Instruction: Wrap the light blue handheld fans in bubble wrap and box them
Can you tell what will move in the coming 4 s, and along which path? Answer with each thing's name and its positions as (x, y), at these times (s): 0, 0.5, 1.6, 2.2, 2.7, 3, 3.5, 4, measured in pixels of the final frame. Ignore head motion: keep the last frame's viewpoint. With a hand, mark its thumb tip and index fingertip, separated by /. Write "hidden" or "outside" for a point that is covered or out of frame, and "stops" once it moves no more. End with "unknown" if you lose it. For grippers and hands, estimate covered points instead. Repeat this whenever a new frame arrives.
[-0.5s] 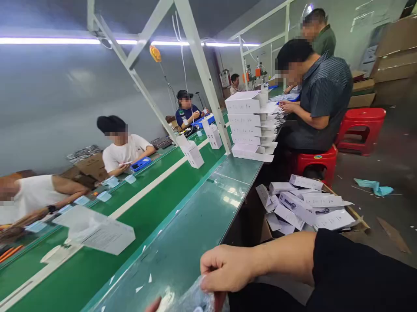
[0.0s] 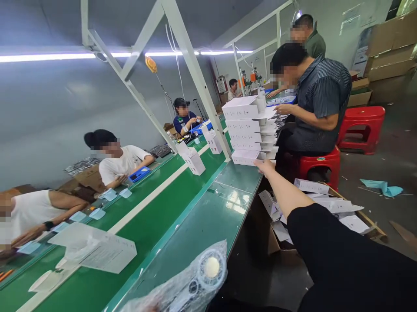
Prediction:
light blue handheld fan: (147, 311) (96, 268) hidden hidden hidden hidden hidden hidden
bubble wrap bag: outside (83, 276) (176, 235) (15, 308) hidden hidden hidden hidden
white product box: (248, 158) (186, 243) (180, 250) (33, 311) outside stops
right hand: (248, 156)/(249, 158) (193, 238)/(191, 229) (189, 258)/(178, 217) outside/(32, 284) outside unknown

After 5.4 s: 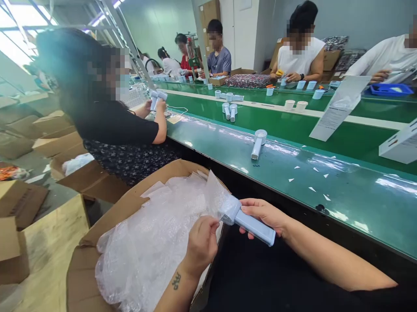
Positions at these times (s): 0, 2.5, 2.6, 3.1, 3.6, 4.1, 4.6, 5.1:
light blue handheld fan: (244, 219) hidden hidden hidden (363, 175) stops
light blue handheld fan: (258, 143) (258, 143) (256, 142) (227, 209) (229, 225) (243, 220) (253, 222) (273, 245)
bubble wrap bag: (216, 196) (355, 175) stops
bubble wrap bag: hidden (189, 226) (179, 230) (206, 228) (203, 209) (220, 200) (227, 207) (235, 225)
left hand: (216, 225)/(220, 227) (182, 209)/(178, 216) (170, 214)/(167, 217) (198, 225)/(201, 230) (203, 218)/(207, 215) (221, 217)/(223, 213) (236, 221)/(239, 217) (258, 244)/(266, 239)
right hand: (239, 211)/(236, 208) (251, 147)/(260, 143) (253, 146)/(258, 145) (223, 201)/(222, 205) (225, 219)/(222, 218) (240, 212)/(241, 207) (248, 212)/(248, 206) (262, 229)/(265, 227)

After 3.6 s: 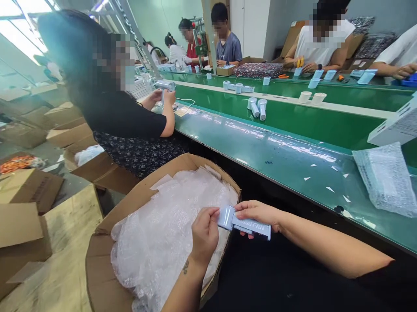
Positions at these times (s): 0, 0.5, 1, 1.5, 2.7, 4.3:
light blue handheld fan: (241, 223) (259, 217) (272, 220) (292, 245) (352, 127) hidden
bubble wrap bag: (212, 204) (229, 195) (237, 202) (245, 221) (308, 135) (313, 162)
left hand: (214, 214)/(218, 211) (232, 213)/(234, 210) (248, 218)/(251, 215) (271, 242)/(280, 238) (309, 114)/(319, 98) (214, 180)/(209, 183)
right hand: (237, 216)/(233, 214) (252, 209)/(252, 204) (260, 210)/(259, 203) (274, 227)/(276, 225) (367, 112)/(359, 103) unknown

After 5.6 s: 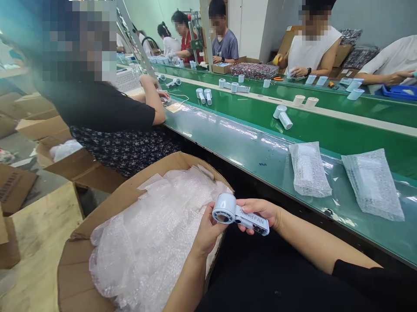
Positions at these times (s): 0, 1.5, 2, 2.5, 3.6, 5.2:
light blue handheld fan: (240, 216) (250, 226) (251, 231) (262, 238) (271, 234) hidden
bubble wrap bag: (218, 198) (230, 193) (230, 194) (239, 201) (252, 197) hidden
left hand: (232, 220)/(225, 207) (224, 218)/(225, 219) (231, 227)/(232, 229) (244, 234)/(251, 229) (249, 232)/(254, 231) unknown
right hand: (244, 210)/(231, 210) (248, 220)/(245, 215) (248, 224)/(250, 216) (256, 228)/(253, 215) (270, 225)/(272, 218) unknown

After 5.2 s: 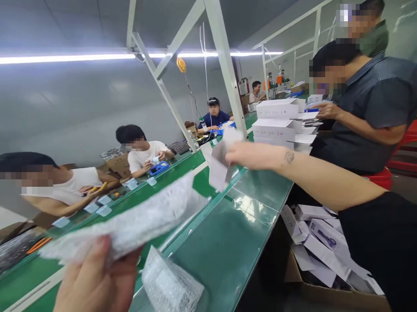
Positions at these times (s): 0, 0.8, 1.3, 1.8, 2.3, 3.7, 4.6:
light blue handheld fan: hidden hidden (127, 254) (121, 252) outside hidden hidden
white product box: (220, 162) (199, 236) (171, 203) (199, 175) stops
right hand: (239, 162)/(237, 166) (200, 244)/(193, 212) (166, 205)/(166, 179) (155, 214)/(159, 215) unknown

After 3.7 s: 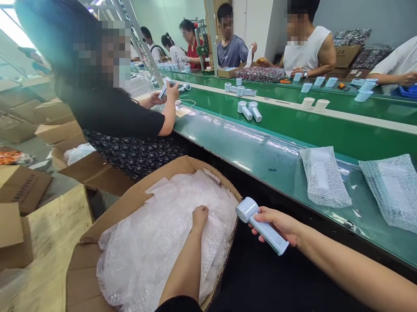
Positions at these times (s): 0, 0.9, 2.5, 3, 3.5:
light blue handheld fan: (262, 225) (265, 227) (416, 277) hidden hidden
bubble wrap bag: (215, 217) (245, 190) (411, 272) outside hidden
left hand: (210, 207)/(209, 209) (237, 217)/(244, 206) unknown
right hand: (252, 217)/(251, 214) (258, 221)/(256, 210) outside unknown

